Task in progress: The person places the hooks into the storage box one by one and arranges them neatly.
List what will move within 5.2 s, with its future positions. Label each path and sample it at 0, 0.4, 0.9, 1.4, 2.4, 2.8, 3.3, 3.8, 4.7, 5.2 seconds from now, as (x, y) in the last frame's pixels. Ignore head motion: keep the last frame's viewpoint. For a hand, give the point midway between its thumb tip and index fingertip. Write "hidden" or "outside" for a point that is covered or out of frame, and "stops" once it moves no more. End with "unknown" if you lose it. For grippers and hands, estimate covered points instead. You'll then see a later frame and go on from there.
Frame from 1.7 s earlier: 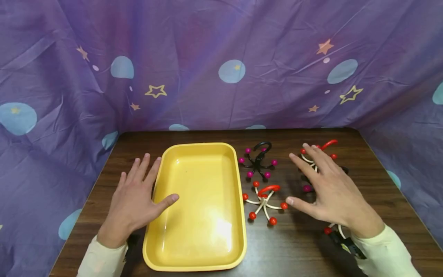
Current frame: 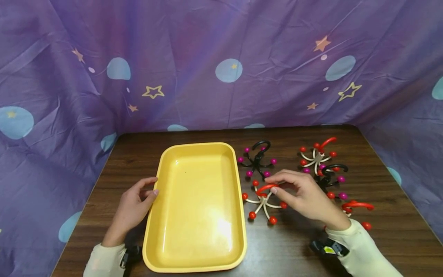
white hook hanger with red top and red ball tips: (264, 201) (263, 201) (264, 201) (267, 197) (247, 175) (231, 168) (208, 163) (198, 164) (184, 166) (185, 166)
right hand: (274, 185) (272, 186) (270, 186) (273, 182) (253, 156) (235, 146) (208, 143) (197, 144) (183, 148) (187, 145)

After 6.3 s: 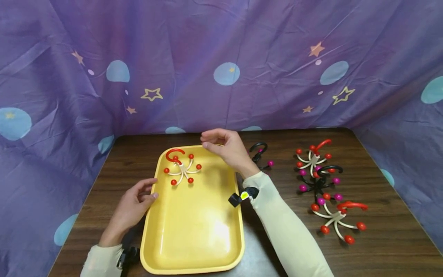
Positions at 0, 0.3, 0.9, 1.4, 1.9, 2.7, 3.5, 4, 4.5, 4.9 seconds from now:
black hook hanger with magenta ball tips: (258, 158) (258, 158) (258, 158) (258, 158) (254, 161) (254, 161) (255, 157) (254, 153) (245, 151) (233, 152)
right hand: (209, 140) (222, 138) (252, 134) (268, 136) (268, 142) (266, 144) (267, 139) (267, 133) (257, 131) (245, 132)

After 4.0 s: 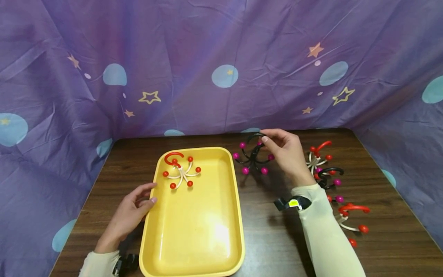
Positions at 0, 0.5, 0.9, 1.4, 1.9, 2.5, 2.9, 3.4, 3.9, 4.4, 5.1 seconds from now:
black hook hanger with magenta ball tips: (253, 156) (243, 155) (231, 155) (216, 158) (208, 163) (210, 167) stops
right hand: (266, 135) (256, 133) (244, 134) (228, 138) (217, 144) (217, 151) (217, 153) (218, 152) (221, 149) (228, 147) (252, 150)

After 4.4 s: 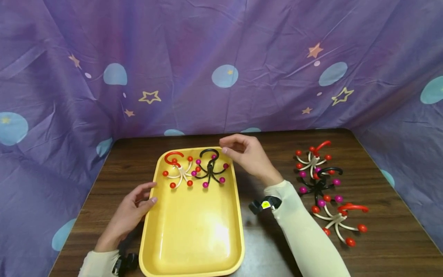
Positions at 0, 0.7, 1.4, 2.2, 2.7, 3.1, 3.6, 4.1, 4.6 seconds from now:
right hand: (228, 146) (252, 149) (281, 159) (329, 173) (352, 183) (357, 193) (364, 205) (359, 204) (363, 200)

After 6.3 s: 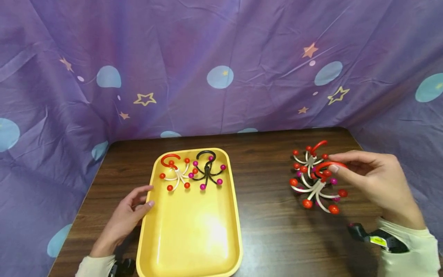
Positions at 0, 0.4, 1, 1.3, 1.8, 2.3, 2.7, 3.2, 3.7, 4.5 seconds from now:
white hook hanger with red top and red ball tips: (319, 185) (303, 180) (267, 182) (253, 183) (233, 182) (216, 183) (204, 189) (187, 196) (178, 201) (176, 201)
right hand: (333, 163) (317, 159) (277, 161) (261, 162) (236, 162) (216, 163) (201, 170) (183, 177) (172, 183) (174, 185)

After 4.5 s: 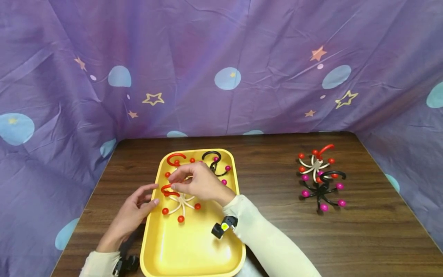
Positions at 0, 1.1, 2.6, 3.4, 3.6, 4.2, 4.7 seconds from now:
right hand: (179, 183) (199, 170) (269, 159) (301, 161) (314, 161) (344, 166) (345, 172)

